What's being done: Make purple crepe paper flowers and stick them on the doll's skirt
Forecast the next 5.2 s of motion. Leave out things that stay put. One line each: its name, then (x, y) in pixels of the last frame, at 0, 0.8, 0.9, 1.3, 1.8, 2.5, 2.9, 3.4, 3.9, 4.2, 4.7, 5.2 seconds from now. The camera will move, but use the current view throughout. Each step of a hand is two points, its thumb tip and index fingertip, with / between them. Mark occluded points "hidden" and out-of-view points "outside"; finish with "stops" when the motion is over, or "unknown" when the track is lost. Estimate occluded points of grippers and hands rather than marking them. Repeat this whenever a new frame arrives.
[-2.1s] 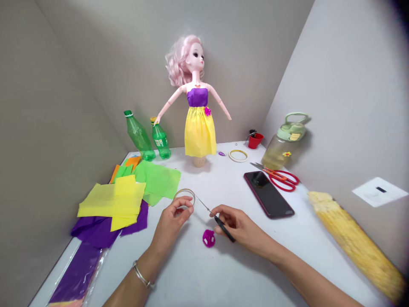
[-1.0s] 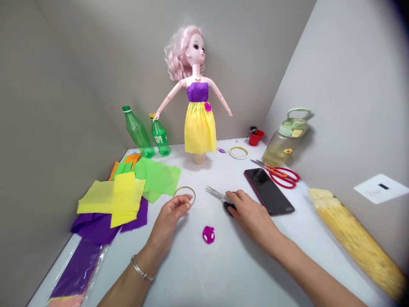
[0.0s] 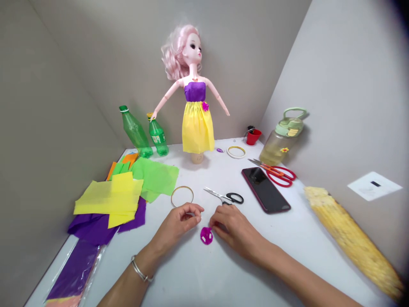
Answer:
magenta crepe paper flower: (206, 235) (206, 237) (205, 238) (204, 239) (204, 237) (204, 231) (204, 225) (207, 225) stops
left hand: (202, 218)/(199, 221) (201, 229)/(199, 229) (202, 231)/(200, 232) (200, 232)/(199, 234) (203, 234)/(201, 236) (205, 228)/(201, 228) (203, 220)/(198, 221) (204, 223)/(201, 224) (205, 224)/(204, 226) (204, 224)/(202, 226) (206, 226)/(206, 229) (206, 226)/(206, 228)
right hand: (215, 225)/(213, 230) (214, 230)/(212, 232) (213, 229)/(212, 233) (214, 229)/(214, 235) (210, 228)/(213, 236) (212, 221)/(212, 230) (213, 225)/(208, 221) (209, 224)/(207, 225) (210, 225)/(211, 226) (208, 225)/(212, 227) stops

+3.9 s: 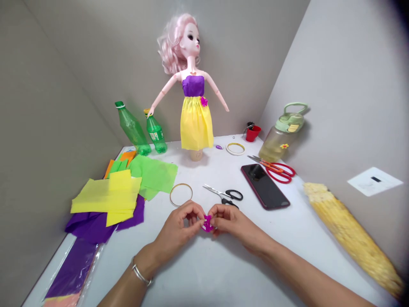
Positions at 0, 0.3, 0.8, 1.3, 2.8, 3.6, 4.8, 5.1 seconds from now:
right hand: (209, 222)/(210, 223) (207, 222)/(211, 224) (212, 224)/(212, 225) (212, 225)/(211, 227) (210, 224)/(212, 226) (210, 218)/(213, 220) (214, 214)/(214, 214) (212, 215)/(213, 217)

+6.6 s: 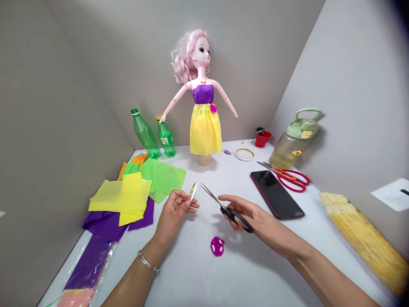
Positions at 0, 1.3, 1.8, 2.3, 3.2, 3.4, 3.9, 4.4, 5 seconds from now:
black-handled scissors: (227, 211) (223, 215) (222, 222) (221, 224) (226, 202) (231, 197) (235, 197) stops
thin tape roll: (192, 193) (199, 195) (192, 192) (197, 201) stops
magenta crepe paper flower: (217, 246) (217, 246) (217, 246) (217, 246) (217, 246) (217, 246) (217, 246) (217, 245) (219, 231)
left hand: (192, 199)/(187, 199) (194, 203)/(188, 203) (194, 203)/(191, 202) (195, 202)/(195, 203) (193, 203)/(192, 206) (199, 207)/(196, 212) (207, 223)/(204, 225) (209, 224)/(206, 226) (212, 223)/(208, 225)
right hand: (231, 213)/(220, 201) (229, 209)/(216, 221) (222, 228)/(213, 223) (216, 230)/(210, 220) (232, 212)/(227, 198) (239, 205)/(234, 192) (227, 227)/(222, 231) (220, 237)/(220, 240) (224, 224)/(221, 229)

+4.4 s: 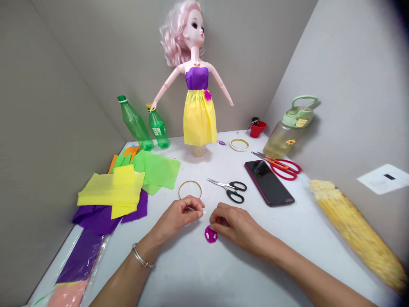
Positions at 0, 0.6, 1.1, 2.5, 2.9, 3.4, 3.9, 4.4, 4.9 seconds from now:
magenta crepe paper flower: (211, 234) (213, 220) (212, 214) (211, 219) stops
left hand: (203, 214)/(200, 215) (206, 212)/(203, 214) (209, 212)/(205, 215) (211, 214)/(204, 216) (211, 217)/(207, 218) (210, 212)/(210, 212) (213, 214)/(211, 216) (213, 217)/(210, 217) (210, 211)/(208, 215)
right hand: (214, 225)/(214, 229) (218, 213)/(216, 218) (217, 209)/(218, 214) (213, 215)/(213, 216) (214, 218)/(212, 216) (214, 214)/(214, 209) stops

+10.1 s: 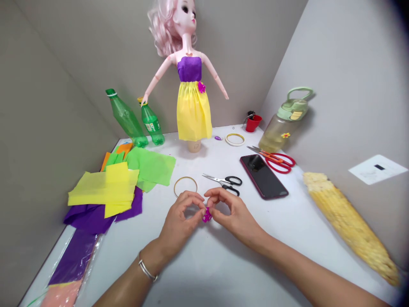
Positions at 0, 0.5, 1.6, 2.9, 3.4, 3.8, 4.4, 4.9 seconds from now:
magenta crepe paper flower: (206, 215) (206, 213) (213, 202) (210, 211) (209, 211) (208, 213) stops
left hand: (206, 209)/(204, 212) (200, 206)/(198, 209) (204, 206)/(202, 201) (207, 207)/(205, 208) (209, 209)/(205, 209) stops
right hand: (210, 209)/(206, 199) (210, 208)/(207, 198) (216, 196)/(216, 188) (213, 204)/(212, 198) (207, 212)/(206, 199) (208, 209)/(204, 202) (206, 210)/(208, 214) (206, 212)/(208, 214)

